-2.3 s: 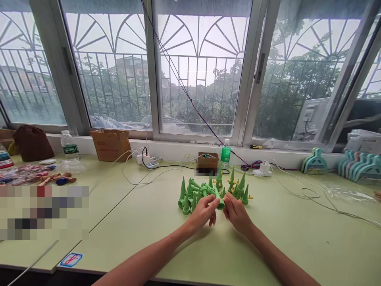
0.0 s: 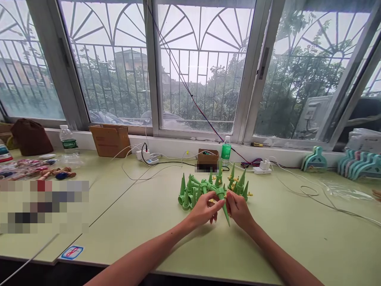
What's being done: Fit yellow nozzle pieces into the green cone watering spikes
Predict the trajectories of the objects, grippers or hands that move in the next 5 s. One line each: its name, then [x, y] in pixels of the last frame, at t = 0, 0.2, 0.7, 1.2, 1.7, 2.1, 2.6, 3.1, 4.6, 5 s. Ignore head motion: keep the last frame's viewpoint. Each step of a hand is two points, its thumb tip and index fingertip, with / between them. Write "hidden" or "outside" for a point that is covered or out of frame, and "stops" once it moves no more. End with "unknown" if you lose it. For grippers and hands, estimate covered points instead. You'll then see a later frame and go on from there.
green cone watering spike: [224, 206] [223, 206] [221, 200] [221, 195] [220, 199] [220, 201] [219, 197] [220, 195] [223, 198] [223, 203]
left hand: [225, 201]/[219, 206] [227, 207]/[219, 205] [223, 204]/[223, 203] [226, 208]/[220, 190] [218, 190]/[216, 206] [220, 192]/[223, 209] [221, 195]/[217, 206] [225, 201]/[218, 203] [219, 191]/[223, 212] [222, 194]/[223, 209]
right hand: [227, 192]/[229, 208] [227, 192]/[230, 210] [225, 194]/[228, 217] [226, 192]/[228, 207] [225, 194]/[228, 207] [225, 194]/[228, 206] [225, 194]/[225, 206] [226, 193]/[229, 207] stops

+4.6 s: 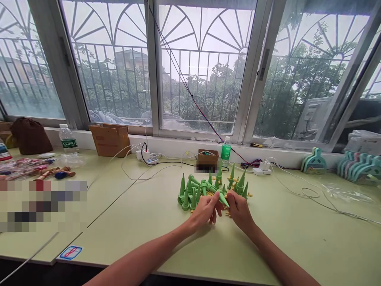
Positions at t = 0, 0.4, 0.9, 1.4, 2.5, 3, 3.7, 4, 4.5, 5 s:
left hand: [218, 192]/[223, 212] [222, 195]/[222, 209] [229, 210]/[222, 205] [224, 206]/[221, 205] [220, 194]/[219, 206] [223, 200]/[216, 205] [223, 202]/[223, 205] [221, 198]/[221, 204] stops
right hand: [229, 193]/[230, 206] [227, 194]/[229, 207] [226, 193]/[228, 210] [226, 193]/[228, 213] [224, 195]/[227, 207] [224, 194]/[228, 208] [224, 192]/[228, 213] [223, 194]/[226, 211] [221, 197]/[226, 213] [222, 197]/[226, 215]

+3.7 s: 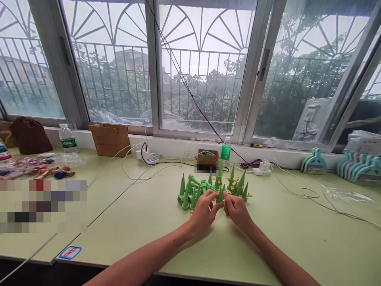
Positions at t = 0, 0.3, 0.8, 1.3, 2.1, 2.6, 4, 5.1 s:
left hand: [223, 202]/[223, 205] [221, 198]/[221, 204] [221, 198]/[222, 203] [221, 199]/[219, 204] [222, 201]/[216, 208] [223, 201]/[216, 207] [223, 199]/[223, 204] [224, 202]/[217, 211]

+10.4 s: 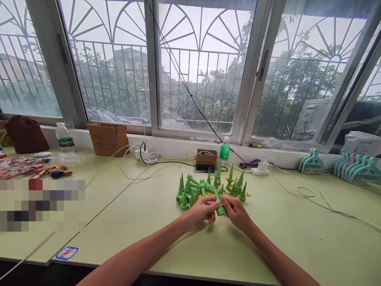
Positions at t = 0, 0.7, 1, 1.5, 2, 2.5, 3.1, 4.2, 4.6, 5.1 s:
green cone watering spike: [219, 203] [220, 200] [219, 201] [219, 200] [217, 197] stops
left hand: [221, 201]/[216, 209] [221, 203]/[216, 211] [223, 203]/[218, 209] [222, 198]/[219, 206] [217, 192]/[218, 206] [216, 193]/[220, 210] [217, 192]/[219, 207] [216, 191]/[217, 201] [219, 195]/[219, 195] [225, 206]/[221, 192]
right hand: [221, 197]/[228, 209] [221, 194]/[227, 209] [221, 194]/[227, 209] [221, 195]/[228, 208] [215, 203]/[224, 212] [215, 205]/[221, 213] [213, 204]/[223, 214] [219, 198]/[226, 209] [223, 194]/[226, 206] [221, 197]/[225, 210]

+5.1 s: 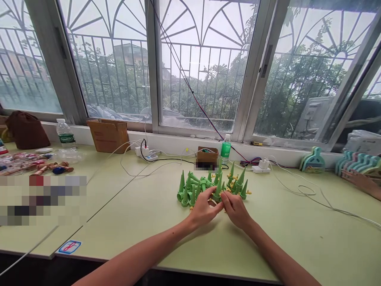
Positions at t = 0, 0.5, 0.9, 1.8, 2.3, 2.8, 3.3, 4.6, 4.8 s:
left hand: [226, 203]/[222, 189] [227, 200]/[226, 199] [228, 201]/[230, 200] [227, 201]/[228, 204] [227, 201]/[228, 207] [226, 200]/[224, 209] [226, 200]/[227, 207] [229, 206]/[228, 203] [229, 205]/[225, 206]
right hand: [222, 194]/[226, 207] [225, 192]/[226, 210] [223, 190]/[227, 204] [221, 192]/[227, 206] [221, 191]/[226, 206] [221, 191]/[226, 206] [221, 192]/[225, 206] [224, 187]/[226, 201] [227, 186]/[226, 201]

